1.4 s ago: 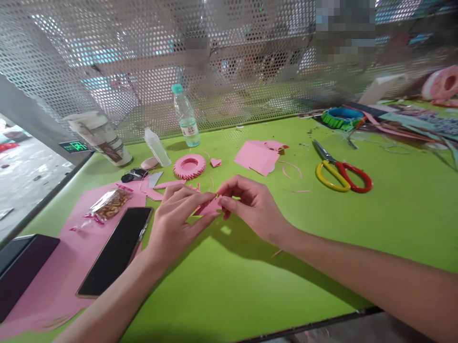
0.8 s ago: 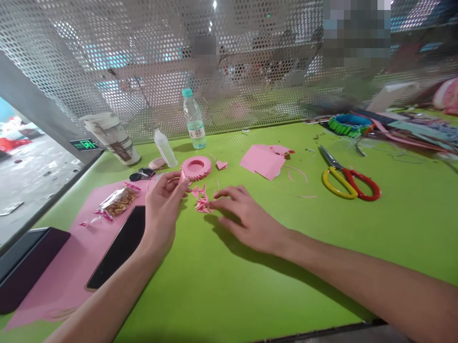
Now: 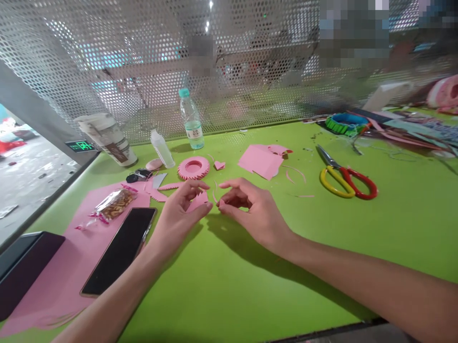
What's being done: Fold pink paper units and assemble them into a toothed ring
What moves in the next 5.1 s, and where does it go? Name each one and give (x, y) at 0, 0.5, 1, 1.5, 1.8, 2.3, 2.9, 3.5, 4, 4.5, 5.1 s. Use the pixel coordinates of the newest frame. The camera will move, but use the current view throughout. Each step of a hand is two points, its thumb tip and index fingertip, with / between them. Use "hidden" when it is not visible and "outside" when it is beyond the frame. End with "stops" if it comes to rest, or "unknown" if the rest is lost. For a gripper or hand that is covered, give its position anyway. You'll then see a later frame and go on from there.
pink chain of interlocked paper units: (198, 201) (207, 206) (207, 207) (209, 207) (209, 208) (210, 211) (174, 181) (192, 200) (195, 198) (200, 200) (207, 199)
small folded pink paper unit: hidden hidden hidden hidden hidden hidden (197, 208) (221, 207) (219, 204) (218, 201) (225, 197)
left hand: (213, 202)/(208, 189) (220, 208)/(219, 197) (220, 210)/(220, 198) (220, 209)/(221, 200) (219, 210)/(222, 201) (223, 213)/(222, 201) (179, 176)/(184, 181) (196, 191)/(198, 182) (195, 186)/(205, 182) (200, 188)/(208, 178) (219, 203)/(220, 184)
right hand: (217, 206)/(215, 194) (221, 199)/(224, 198) (221, 201)/(225, 203) (224, 203)/(228, 203) (219, 206)/(224, 205) (218, 208)/(226, 201) (208, 243)/(195, 221) (218, 211)/(218, 210) (215, 207)/(219, 215) (217, 204)/(211, 203) (222, 195)/(225, 195)

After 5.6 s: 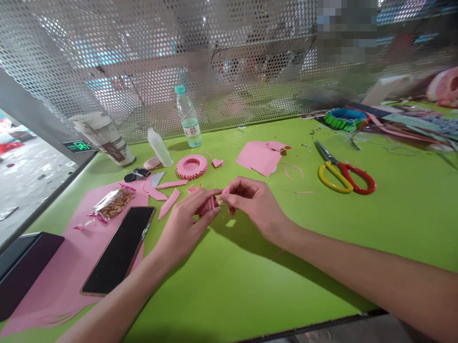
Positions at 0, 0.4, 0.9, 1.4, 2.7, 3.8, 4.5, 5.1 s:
pink chain of interlocked paper units: (210, 204) (210, 205) (210, 209) (210, 214) (193, 202) (210, 203) (211, 207) (212, 208)
small folded pink paper unit: (224, 193) (223, 195) (223, 197) (218, 205) hidden hidden hidden hidden
left hand: (221, 205)/(224, 196) (218, 206)/(222, 195) (216, 208)/(221, 197) (215, 210)/(222, 209) (191, 203)/(197, 204) (218, 205)/(222, 195) (220, 208)/(221, 200) (219, 209)/(221, 204)
right hand: (219, 197)/(225, 199) (218, 201)/(223, 203) (220, 201)/(224, 203) (218, 207)/(219, 204) (221, 199)/(224, 203) (221, 196)/(227, 197) (221, 201)/(225, 201) (223, 203)/(225, 206)

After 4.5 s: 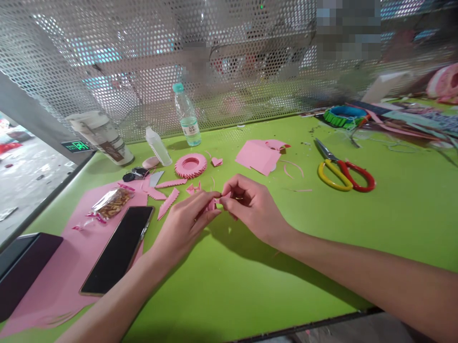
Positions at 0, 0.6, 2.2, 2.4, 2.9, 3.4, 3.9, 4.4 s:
left hand: (219, 207)/(221, 199) (218, 208)/(220, 203) (220, 209)/(220, 217) (220, 211)/(222, 219) (222, 211)/(220, 219) (220, 209)/(220, 217) (219, 209)/(229, 209) (221, 210)/(223, 217)

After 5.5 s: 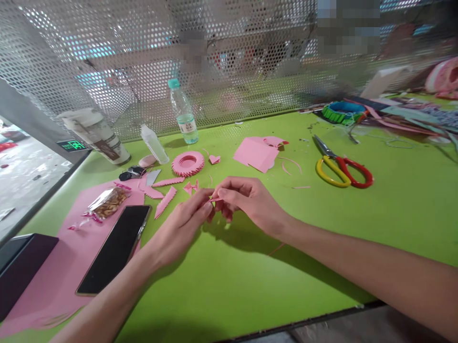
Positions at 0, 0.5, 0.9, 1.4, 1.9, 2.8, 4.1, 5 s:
pink chain of interlocked paper units: (209, 210) (206, 216) (203, 222) (203, 226) (202, 226) (210, 222) (205, 199) (209, 208)
left hand: (212, 201)/(217, 208) (210, 202)/(215, 208) (210, 201)/(216, 212) (213, 205)/(216, 223) (215, 206)/(215, 224) (216, 209)/(217, 218) (213, 199)/(214, 196) (216, 209)/(216, 203)
right hand: (214, 197)/(215, 202) (215, 200)/(213, 203) (215, 199)/(216, 205) (220, 209)/(224, 213) (221, 212)/(223, 214) (220, 205)/(218, 210) (220, 193)/(210, 198) (211, 205)/(220, 193)

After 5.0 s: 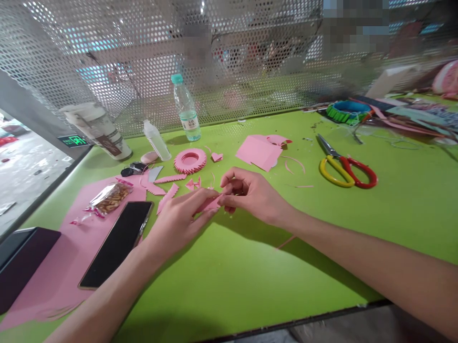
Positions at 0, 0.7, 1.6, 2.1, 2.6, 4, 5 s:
pink chain of interlocked paper units: (211, 205) (198, 203) (203, 204) (200, 205) (201, 208) (208, 199) (209, 202)
left hand: (219, 206)/(219, 200) (202, 200)/(205, 206) (213, 205)/(211, 199) (212, 198)/(214, 201) (214, 199)/(215, 203) (216, 201)/(219, 195) (214, 204)/(219, 200)
right hand: (215, 203)/(223, 191) (222, 194)/(220, 196) (216, 200)/(214, 202) (215, 199)/(216, 198) (218, 197)/(220, 204) (221, 196)/(223, 197) (223, 198)/(222, 201)

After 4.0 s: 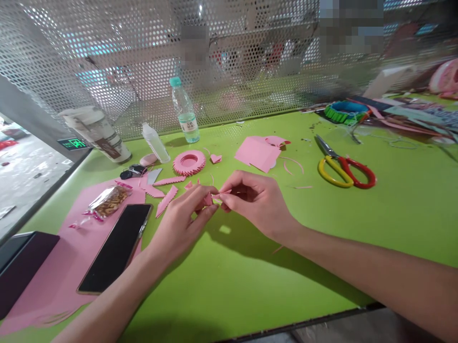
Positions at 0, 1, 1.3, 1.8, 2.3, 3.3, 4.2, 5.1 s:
pink chain of interlocked paper units: (207, 201) (208, 204) (211, 204) (211, 205) (212, 207) (203, 212) (207, 212) (202, 199)
small folded pink paper unit: (216, 197) (217, 197) (219, 199) (215, 201) (216, 202) (216, 206) (223, 195) (223, 191)
left hand: (214, 203)/(217, 197) (212, 206)/(217, 202) (214, 205)/(217, 208) (216, 207)/(213, 214) (218, 210)/(218, 213) (204, 204)/(216, 210) (202, 215)/(201, 222) (213, 200)/(212, 195)
right hand: (220, 198)/(221, 199) (222, 200)/(221, 203) (219, 202)/(217, 203) (216, 201)/(215, 202) (214, 203)/(217, 204) (208, 203)/(216, 203) (220, 195)/(222, 199) (218, 190)/(221, 192)

